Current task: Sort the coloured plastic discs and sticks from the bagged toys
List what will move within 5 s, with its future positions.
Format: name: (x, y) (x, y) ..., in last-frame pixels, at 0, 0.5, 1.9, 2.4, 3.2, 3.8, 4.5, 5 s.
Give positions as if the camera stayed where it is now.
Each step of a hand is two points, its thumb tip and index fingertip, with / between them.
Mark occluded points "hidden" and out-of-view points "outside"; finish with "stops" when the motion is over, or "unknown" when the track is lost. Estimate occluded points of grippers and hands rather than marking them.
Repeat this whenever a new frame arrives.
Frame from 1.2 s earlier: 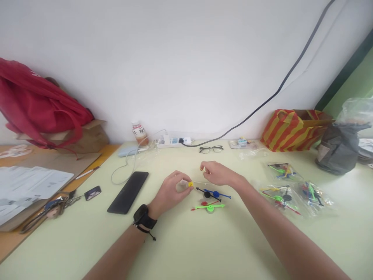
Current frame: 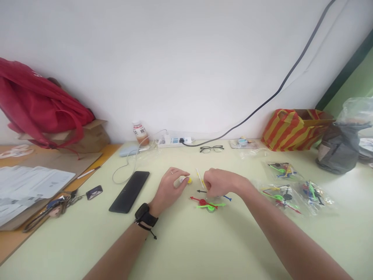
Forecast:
black plastic disc: (201, 186) (192, 178) (183, 184) stops
black plastic stick: (204, 191) (194, 178) (208, 172) stops
blue plastic disc: (217, 193) (217, 193) (210, 191) (209, 186) (190, 173) (191, 174) (196, 186) (193, 184)
blue plastic stick: (226, 198) (226, 198) (212, 192) (207, 186) (191, 174) (198, 179) (208, 173) (212, 188)
left hand: (187, 178)/(190, 176) (193, 182)/(192, 175) (186, 187)/(191, 180) (188, 186)/(194, 175) (189, 177)/(192, 170) (191, 181)/(194, 179) (194, 189)/(196, 188) (188, 186)/(193, 175)
right hand: (214, 195)/(217, 193) (195, 178)/(195, 181) (216, 196)/(213, 193) (214, 188)/(204, 188) (191, 172)/(190, 172) (193, 178)/(192, 177) (204, 196)/(206, 194) (212, 203)/(211, 201)

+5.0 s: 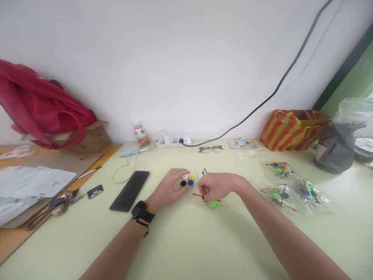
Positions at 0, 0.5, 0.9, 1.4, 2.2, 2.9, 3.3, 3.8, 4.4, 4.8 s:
red plastic disc: (205, 198) (207, 198) (208, 197) (206, 182) (203, 173) (191, 176) (186, 193) (185, 190) (184, 187) (184, 187)
red plastic stick: (204, 198) (209, 197) (209, 196) (206, 182) (204, 174) (194, 173) (210, 178) (206, 172) stops
green plastic disc: (212, 204) (212, 204) (212, 204) (212, 204) (212, 204) (212, 204) (212, 204) (211, 201) (191, 178) (195, 198)
green plastic stick: (214, 202) (214, 202) (214, 202) (214, 202) (214, 202) (214, 202) (214, 202) (215, 202) (194, 175) (202, 173)
left hand: (187, 185)/(192, 174) (186, 185)/(188, 175) (189, 187)/(195, 179) (192, 186)/(197, 177) (186, 186)/(189, 175) (191, 181)/(190, 183) (190, 197)/(190, 195) (188, 186)/(189, 179) (191, 183)/(193, 181) (196, 200)/(198, 197)
right hand: (210, 201)/(209, 200) (211, 204)/(211, 200) (211, 200)/(210, 197) (208, 184)/(206, 183) (204, 177)/(203, 172) (193, 179)/(193, 175) (209, 181)/(209, 177) (211, 202)/(209, 200) (195, 181)/(194, 177) (202, 175)/(199, 170)

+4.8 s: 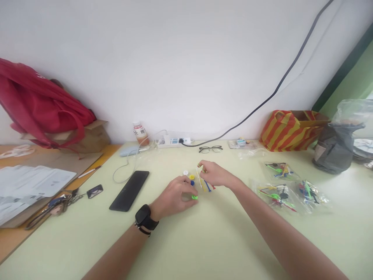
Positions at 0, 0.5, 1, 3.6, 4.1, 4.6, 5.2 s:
green plastic disc: (195, 198) (192, 188) stops
green plastic stick: (202, 173) (203, 184) (197, 179) (198, 184) stops
clear plastic bag: (280, 170) (280, 170) (280, 170) (225, 156) (244, 152) (255, 149) (255, 148)
black plastic disc: hidden hidden hidden (219, 163) (218, 168) (218, 173) (224, 174)
black plastic stick: hidden hidden hidden (219, 163) (219, 168) (218, 173) (225, 179)
red plastic disc: hidden hidden hidden (227, 159) (230, 164) (234, 170) (234, 170)
red plastic stick: hidden hidden hidden (229, 159) (232, 163) (235, 169) (235, 169)
yellow plastic stick: hidden hidden hidden (229, 158) (234, 165) (239, 174) (239, 174)
green plastic disc: hidden hidden hidden (228, 163) (232, 170) (236, 178) (236, 178)
blue plastic disc on stick: hidden hidden hidden (233, 166) (234, 183) stops
left hand: (196, 199)/(198, 197) (193, 191)/(195, 175) (193, 188)/(196, 175) unknown
right hand: (202, 175)/(198, 170) (204, 176)/(205, 175) (200, 181)/(197, 177) (229, 152)/(225, 148) (251, 140)/(249, 138) (265, 146)/(266, 143) (227, 177)/(225, 178)

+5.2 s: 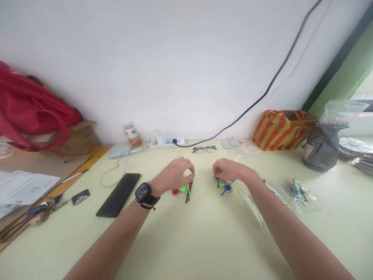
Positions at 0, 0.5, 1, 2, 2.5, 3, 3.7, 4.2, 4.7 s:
black plastic disc: (217, 176) hidden hidden (204, 160) (200, 183) hidden hidden (199, 184) (199, 184)
black plastic stick: (218, 180) (218, 177) (215, 177) (205, 165) (209, 178) (209, 182) stops
left hand: (194, 174)/(194, 177) (194, 171)/(192, 171) (196, 178)/(193, 176) (203, 168)/(204, 167) (200, 185)/(200, 179) (176, 198)/(186, 177) (175, 197)/(187, 176) (178, 196)/(188, 175) (199, 179)/(198, 173)
right hand: (220, 179)/(218, 180) (219, 179)/(213, 173) (216, 179)/(208, 171) (205, 167)/(204, 165) (207, 173)/(206, 167) (188, 191)/(184, 193) (189, 192)/(183, 195) (196, 175)/(194, 176) (212, 177)/(213, 179)

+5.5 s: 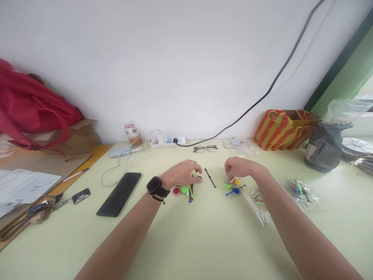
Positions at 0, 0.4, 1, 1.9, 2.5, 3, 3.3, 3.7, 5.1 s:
red plastic disc: hidden (231, 175) (207, 158) (208, 171) (206, 179) stops
red plastic stick: (232, 182) (231, 178) (207, 161) (211, 163) (215, 178) stops
yellow plastic disc: (237, 181) (237, 181) (237, 181) (237, 181) (237, 181) (225, 172) (220, 168) (210, 161) (199, 187)
yellow plastic stick: (236, 182) (236, 182) (236, 182) (236, 182) (236, 182) (229, 180) (220, 167) (210, 159) (217, 179)
green plastic disc: (229, 186) (229, 186) (229, 186) (229, 186) (229, 186) (229, 186) (229, 186) (229, 186) (224, 176)
green plastic stick: hidden (230, 197) (230, 197) (230, 197) (230, 197) (230, 197) (230, 197) (230, 197) (221, 176)
left hand: (203, 180)/(202, 176) (203, 171)/(202, 170) (212, 159)/(209, 152) (211, 176)/(209, 175) (209, 183)/(208, 182) (202, 185)/(204, 179) (209, 172)/(208, 164) (209, 164)/(215, 162) (201, 188)/(202, 184)
right hand: (231, 177)/(230, 177) (234, 173)/(228, 171) (212, 151)/(213, 148) (213, 167)/(211, 165) (230, 178)/(231, 173) (234, 187)/(227, 179) (219, 170)/(219, 168) (209, 163)/(210, 162) (225, 179)/(227, 181)

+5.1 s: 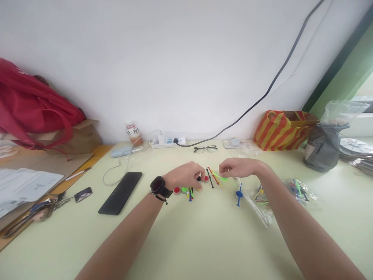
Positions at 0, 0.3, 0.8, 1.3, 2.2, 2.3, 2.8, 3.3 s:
green plastic disc: (224, 176) (218, 163) (205, 153) (208, 166) (206, 186) (206, 184) (206, 184) hidden
green plastic stick: (220, 176) (217, 160) (205, 150) (209, 159) (215, 183) stops
white plastic disc: (237, 176) (237, 176) (237, 176) (236, 175) (235, 173) (231, 169) (210, 157) (206, 201)
white plastic stick: (239, 180) (239, 180) (239, 180) (237, 175) (235, 171) (231, 168) (210, 154) (216, 175)
left hand: (201, 187)/(201, 184) (213, 170)/(212, 163) (210, 157)/(209, 154) (209, 170)/(209, 170) (208, 186)/(209, 179) (209, 181)/(209, 173) (213, 168)/(210, 169) (205, 206)/(208, 203)
right hand: (224, 179)/(227, 180) (216, 163)/(222, 166) (207, 155)/(208, 155) (209, 165)/(207, 162) (239, 178)/(236, 175) (234, 174)/(230, 171) (212, 159)/(210, 160) (218, 177)/(216, 176)

